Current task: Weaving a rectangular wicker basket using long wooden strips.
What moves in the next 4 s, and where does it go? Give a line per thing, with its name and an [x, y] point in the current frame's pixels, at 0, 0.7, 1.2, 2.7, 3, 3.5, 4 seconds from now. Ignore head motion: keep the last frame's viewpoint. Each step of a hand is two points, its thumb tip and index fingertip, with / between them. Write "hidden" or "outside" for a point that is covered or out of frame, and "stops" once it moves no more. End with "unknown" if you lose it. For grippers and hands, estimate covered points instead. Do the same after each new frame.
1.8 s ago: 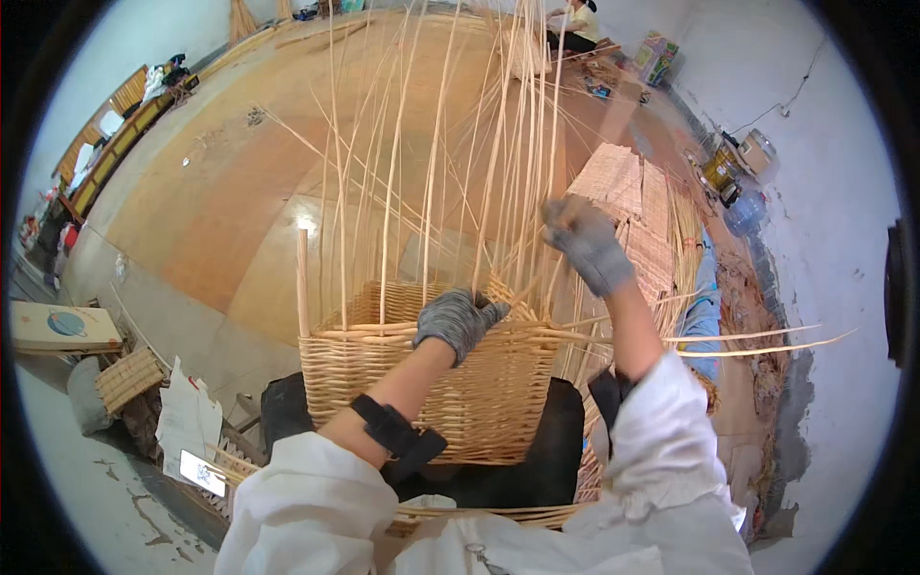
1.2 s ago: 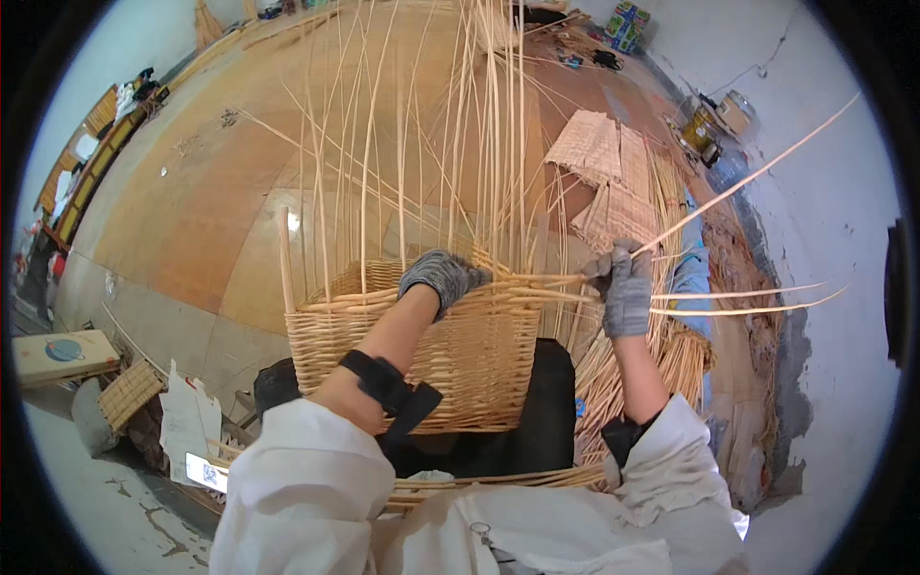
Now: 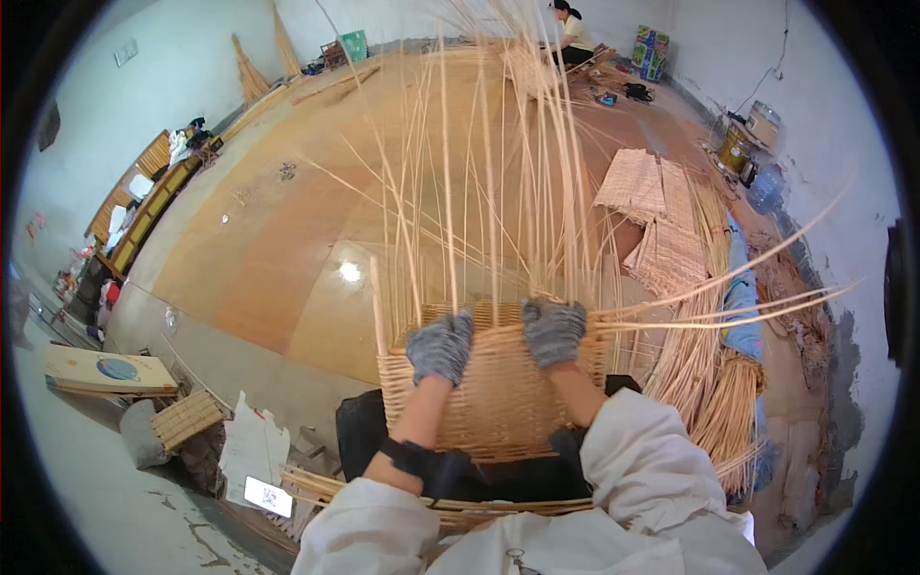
bundle of wicker strips: [482, 510] [482, 510] [411, 489] [392, 481] [387, 475] [446, 501] [446, 501]
long wicker strip: hidden hidden hidden [379, 511] [371, 507] [337, 388] [554, 360]
left hand: [466, 308]/[454, 326] [496, 416]/[489, 388] [337, 493]/[345, 489] [354, 485]/[353, 478] [341, 484]/[336, 478] [297, 437]/[300, 428] [406, 369]/[400, 353]
right hand: [529, 305]/[538, 305] [532, 296]/[532, 297] [448, 507]/[450, 488] [418, 503]/[418, 488] [436, 508]/[441, 498] [512, 497]/[505, 439] [545, 370]/[538, 365]

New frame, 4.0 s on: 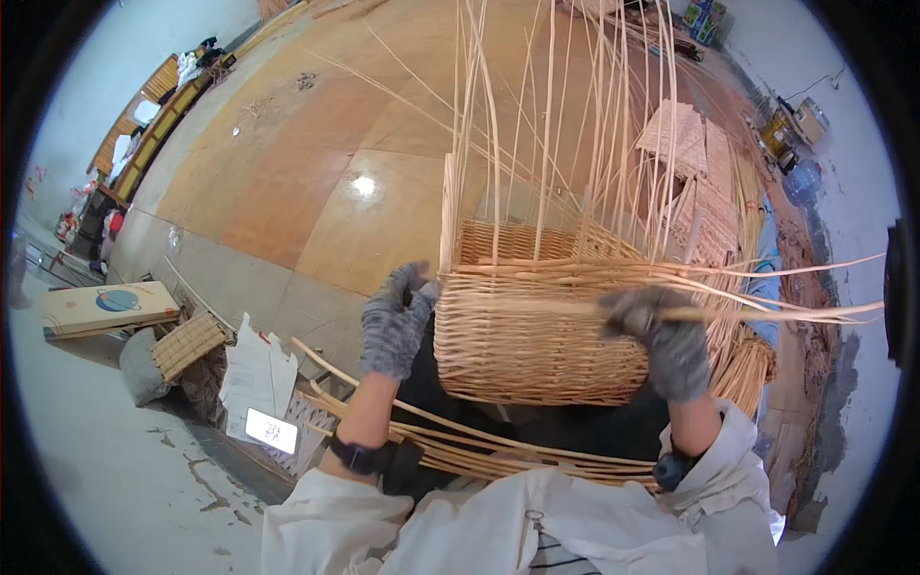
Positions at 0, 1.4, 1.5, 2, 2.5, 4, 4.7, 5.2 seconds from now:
long wicker strip: [632, 312] [621, 270] [629, 274] [661, 284] [657, 284] [658, 282] [640, 278] [651, 285]
left hand: [445, 297]/[437, 277] [448, 285]/[445, 268] [447, 286]/[444, 270] [436, 283]/[434, 273] [432, 284]/[429, 275] [427, 286]/[429, 281] [434, 289]/[432, 284] [435, 287]/[431, 279]
right hand: [623, 322]/[611, 314] [595, 278]/[582, 269] [596, 277]/[584, 269] [568, 267]/[558, 263] [560, 273]/[555, 269] [562, 275]/[552, 271] [573, 274]/[563, 271] [571, 281]/[560, 278]

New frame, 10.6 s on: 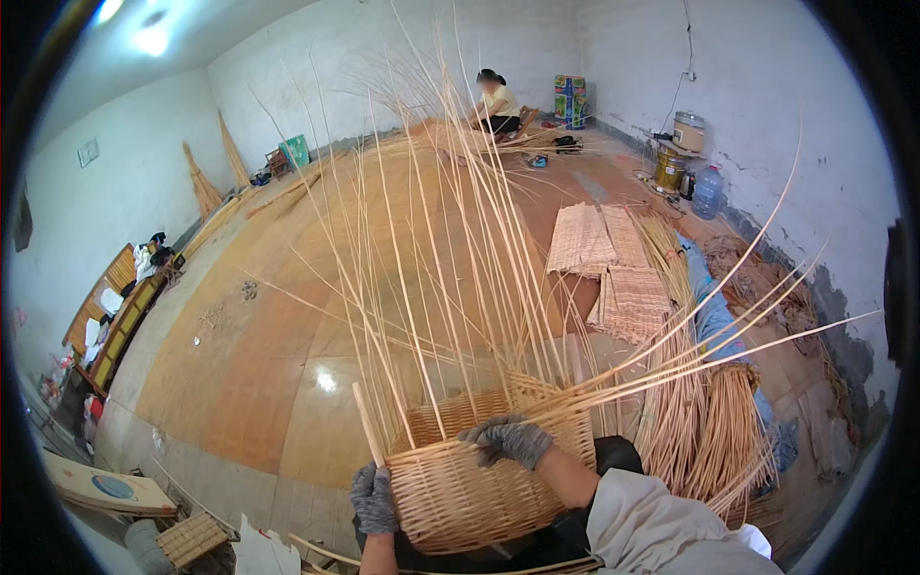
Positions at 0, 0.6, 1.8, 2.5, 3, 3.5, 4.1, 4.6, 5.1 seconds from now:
long wicker strip: [575, 404] [573, 402] [576, 403] [578, 403] [580, 401] [567, 407] [577, 411] [476, 335] [513, 334]
left hand: [384, 471]/[383, 467] [381, 469]/[382, 464] [374, 470]/[381, 468] [386, 469]/[382, 465] [383, 470]/[383, 466] [393, 469]/[380, 451] [447, 446]/[440, 439] [445, 435]/[435, 445] [439, 434]/[434, 447]
right hand: [480, 437]/[473, 436] [478, 433]/[470, 434] [483, 436]/[473, 434] [481, 435]/[473, 435] [484, 435]/[474, 433] [492, 432]/[482, 429] [505, 439]/[498, 432] [464, 344]/[458, 316] [488, 340]/[491, 349]

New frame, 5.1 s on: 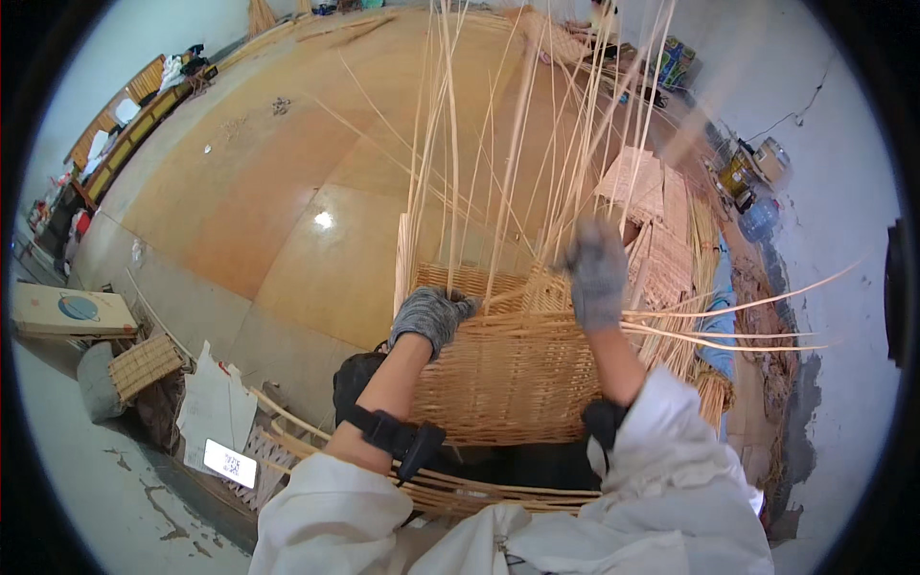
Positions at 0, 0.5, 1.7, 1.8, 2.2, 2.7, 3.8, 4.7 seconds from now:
long wicker strip: [611, 227] [605, 245] [612, 283] [613, 283] [615, 284] [615, 285] [618, 211] [643, 344]
left hand: [474, 301]/[458, 314] [484, 299]/[445, 305] [418, 290]/[414, 292] [417, 292]/[415, 293] [419, 290]/[417, 295] [413, 292]/[412, 296] [527, 305]/[504, 301] [536, 310]/[497, 305]
right hand: [585, 221]/[580, 231] [575, 271]/[567, 281] [566, 282]/[560, 284] [566, 282]/[560, 284] [571, 282]/[561, 285] [573, 282]/[563, 284] [590, 230]/[588, 217] [675, 315]/[663, 311]

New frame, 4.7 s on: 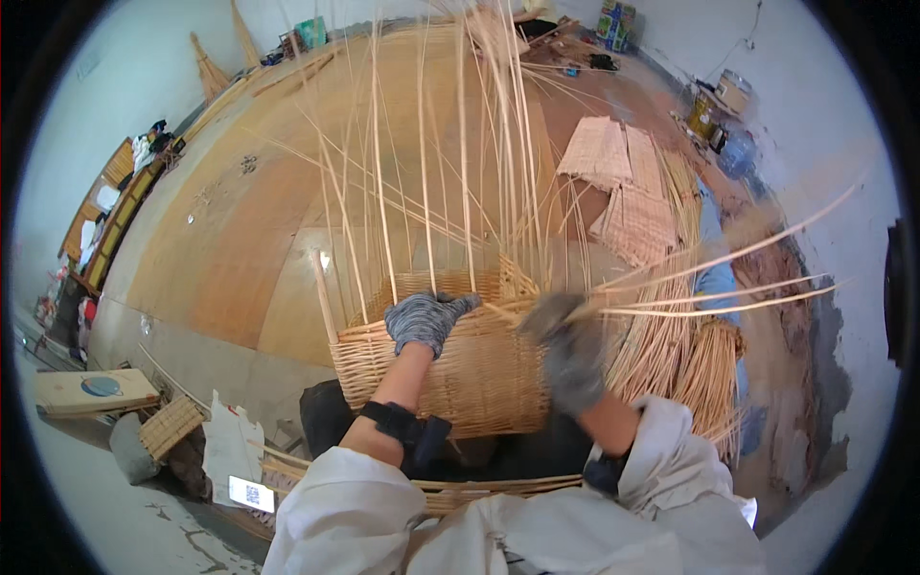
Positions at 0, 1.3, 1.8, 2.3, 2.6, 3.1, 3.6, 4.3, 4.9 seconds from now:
long wicker strip: [582, 309] [629, 284] [621, 271] [628, 270] [631, 270] [631, 269] [632, 268] [540, 172] [622, 282]
left hand: [476, 300]/[445, 304] [491, 324]/[471, 299] [487, 320]/[465, 299] [490, 321]/[469, 301] [482, 317]/[469, 300] [478, 314]/[470, 298] [478, 315]/[471, 299] [518, 282]/[497, 287] [389, 326]/[355, 321]
right hand: [609, 271]/[597, 270] [627, 273]/[627, 276] [610, 266]/[619, 266] [613, 267]/[620, 266] [619, 265]/[627, 266] [621, 262]/[628, 261] [623, 260]/[628, 262] [543, 180]/[557, 179] [543, 295]/[568, 284]

